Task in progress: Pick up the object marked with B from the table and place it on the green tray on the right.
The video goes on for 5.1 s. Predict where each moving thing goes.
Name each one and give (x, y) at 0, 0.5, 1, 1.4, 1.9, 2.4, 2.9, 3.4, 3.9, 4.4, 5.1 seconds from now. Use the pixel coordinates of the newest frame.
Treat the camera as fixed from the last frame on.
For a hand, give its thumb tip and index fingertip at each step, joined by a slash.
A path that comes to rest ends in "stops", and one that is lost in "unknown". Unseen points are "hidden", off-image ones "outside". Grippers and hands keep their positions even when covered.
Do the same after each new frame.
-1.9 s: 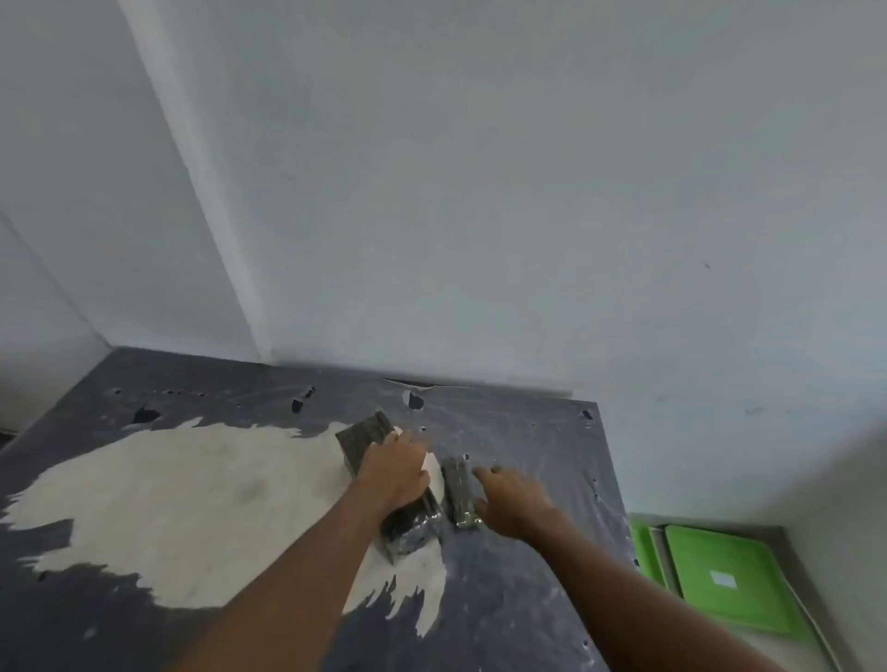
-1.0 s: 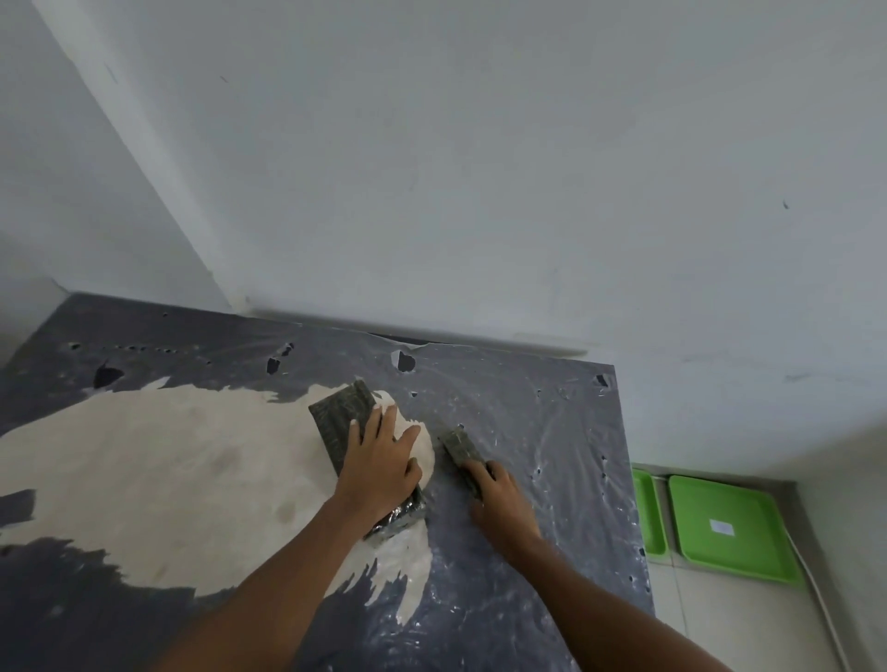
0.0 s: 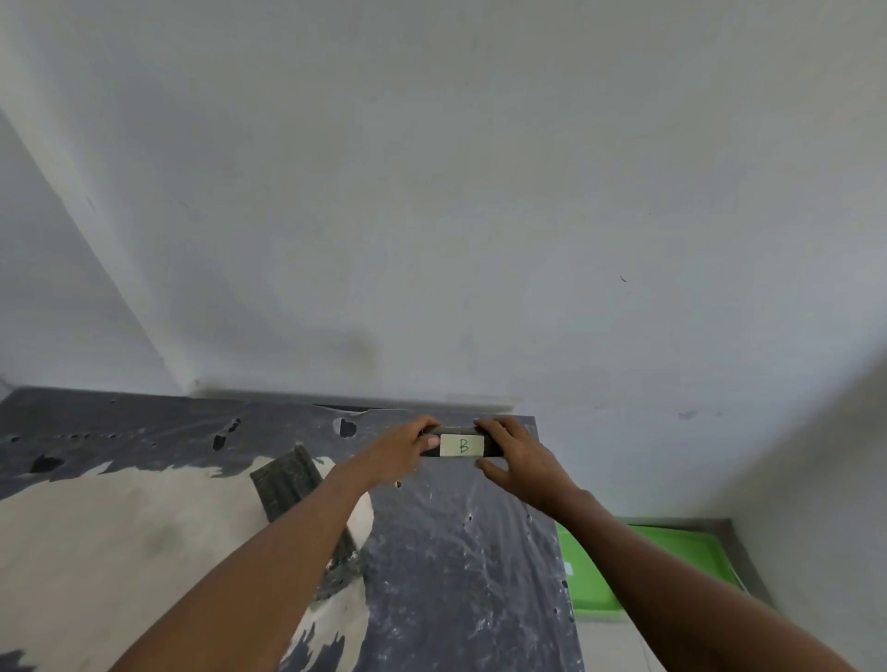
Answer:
small black block labeled B: (462, 445) (487, 463) (586, 531) (740, 636) outside (871, 618) (722, 596) (697, 593) (660, 554) (650, 551) (652, 549)
left hand: (434, 437)/(441, 434) (463, 457)/(469, 450) (566, 532)/(567, 514) (716, 667)/(715, 622) (885, 656)/(873, 612) (860, 625)/(834, 582) (702, 607)/(693, 583) (673, 606)/(666, 586) (650, 573)/(644, 556) (642, 577)/(636, 561) (659, 571)/(657, 552)
right hand: (478, 461)/(477, 421) (502, 481)/(493, 449) (605, 549)/(597, 520) (780, 666)/(756, 621) outside outside/(875, 602) (739, 603)/(727, 587) (710, 598)/(700, 583) (673, 559)/(664, 547) (665, 557)/(657, 538) (697, 572)/(696, 550)

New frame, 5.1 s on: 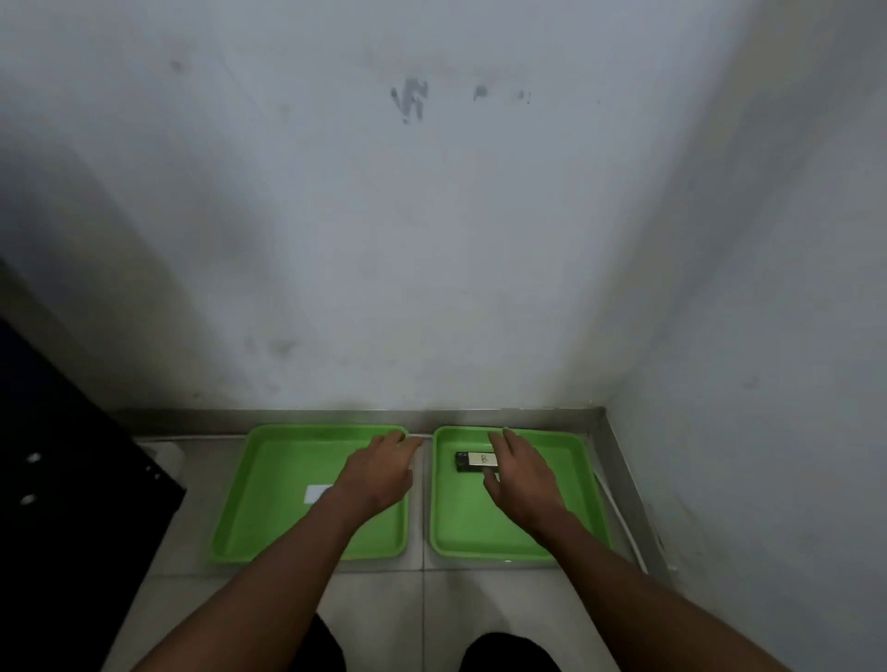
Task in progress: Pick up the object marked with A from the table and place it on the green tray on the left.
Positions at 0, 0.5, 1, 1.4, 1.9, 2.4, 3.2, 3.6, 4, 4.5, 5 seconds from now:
left hand: (404, 468)/(416, 437) outside unknown
right hand: (489, 469)/(496, 431) outside unknown

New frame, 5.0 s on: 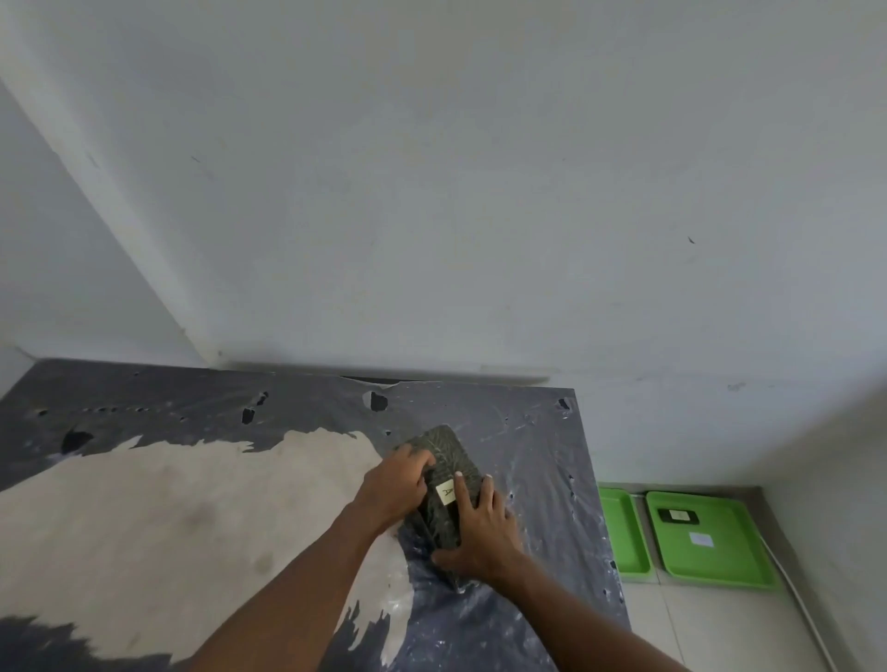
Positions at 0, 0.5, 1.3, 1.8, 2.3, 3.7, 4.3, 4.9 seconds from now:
large black wrapped box labeled A: (449, 504) (463, 499) (524, 520) (644, 552) (765, 630) (620, 524) (587, 507) (572, 508)
left hand: (420, 474)/(430, 464) (434, 539)/(445, 462) (515, 569)/(510, 479) (664, 619)/(639, 514) outside/(773, 592) (627, 553)/(619, 502) (591, 526)/(585, 484) (573, 526)/(571, 486)
right hand: (432, 561)/(456, 474) (488, 545)/(490, 460) (564, 576)/(573, 479) (714, 616)/(708, 510) outside/(852, 595) (667, 564)/(675, 512) (634, 541)/(638, 499) (626, 548)/(629, 509)

